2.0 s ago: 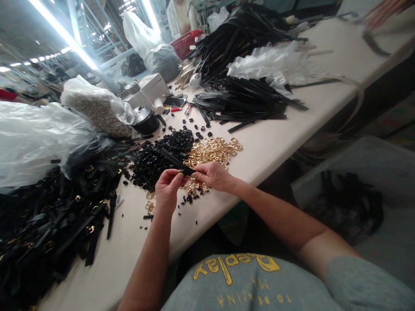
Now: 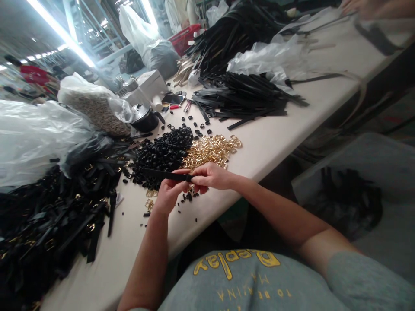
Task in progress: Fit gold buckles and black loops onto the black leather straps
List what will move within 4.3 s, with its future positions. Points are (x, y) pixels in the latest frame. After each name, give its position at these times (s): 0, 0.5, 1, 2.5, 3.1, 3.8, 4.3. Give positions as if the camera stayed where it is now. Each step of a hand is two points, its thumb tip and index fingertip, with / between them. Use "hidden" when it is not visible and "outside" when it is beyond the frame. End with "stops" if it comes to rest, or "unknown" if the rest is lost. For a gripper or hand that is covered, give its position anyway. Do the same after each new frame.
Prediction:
black leather strap: (240, 124) (240, 124) (240, 124) (240, 124) (242, 122) (199, 162) (204, 174)
left hand: (188, 181)/(186, 173) (183, 183)/(184, 178) (181, 172)/(184, 169) unknown
right hand: (190, 182)/(191, 186) (195, 184)/(192, 187) (193, 175)/(194, 181) (189, 168)/(191, 173) (240, 124)/(238, 127) (202, 154)/(201, 153) (196, 179)/(197, 172)

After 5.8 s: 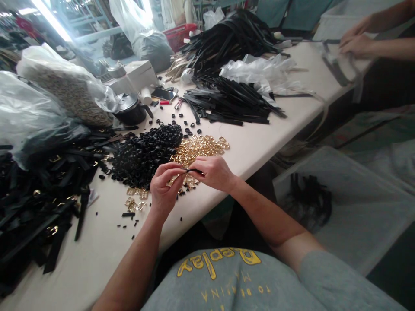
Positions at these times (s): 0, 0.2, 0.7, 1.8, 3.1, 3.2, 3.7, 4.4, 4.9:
black leather strap: (197, 172) (201, 161) (192, 172) (184, 174) (187, 171) (187, 171) (185, 171) stops
small black loop: hidden hidden hidden hidden hidden (146, 168) (170, 168) (174, 172) (175, 173)
left hand: (183, 176)/(184, 174) (172, 174)/(179, 182) (179, 169)/(180, 174) (129, 185)/(132, 183) (151, 169)/(151, 169) (148, 167)/(147, 165) (170, 174)/(168, 163) (172, 171)/(171, 171) (173, 174)/(172, 169)
right hand: (190, 170)/(192, 171) (194, 162)/(195, 163) (184, 175)/(183, 166) (182, 173)/(184, 173) stops

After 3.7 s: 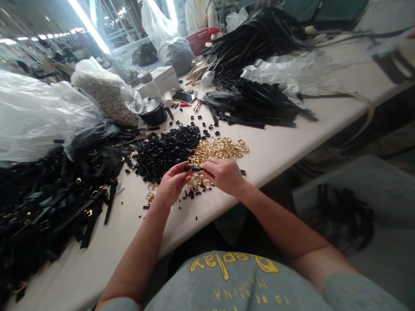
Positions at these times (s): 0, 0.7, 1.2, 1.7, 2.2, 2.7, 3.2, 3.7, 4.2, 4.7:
black leather strap: (205, 171) (203, 171) (202, 171) (203, 176) (202, 178) (200, 163) (181, 173) (176, 182) (191, 173) (197, 174)
small black loop: (188, 168) (192, 172) (193, 173) (196, 177) hidden hidden hidden hidden hidden hidden
gold buckle: hidden hidden hidden hidden hidden hidden hidden (152, 198) (173, 172) (181, 171)
left hand: (188, 173)/(187, 163) (191, 171)/(190, 170) (191, 173)/(190, 169) (196, 177)/(194, 174) (196, 177)/(194, 176) (157, 183)/(155, 184) (153, 196)/(151, 198) (150, 194)/(150, 197) (172, 169)/(172, 170) (181, 170)/(180, 170)
right hand: (200, 170)/(203, 171) (199, 171)/(202, 173) (199, 171)/(203, 173) (196, 178)/(195, 172) (198, 181)/(202, 186) (206, 169)/(205, 172) (178, 177)/(181, 177) (178, 186)/(182, 187) (183, 173)/(183, 170) (180, 174)/(187, 174)

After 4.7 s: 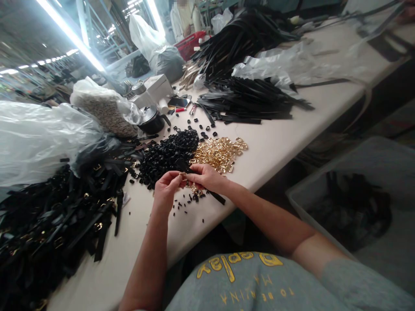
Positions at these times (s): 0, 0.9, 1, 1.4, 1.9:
black leather strap: (198, 177) (189, 185) (190, 186) (195, 184) (191, 184)
right hand: (181, 179)/(189, 179) (187, 187)/(186, 191) (187, 187)/(188, 191) (192, 185)/(191, 189) (184, 187)/(190, 194)

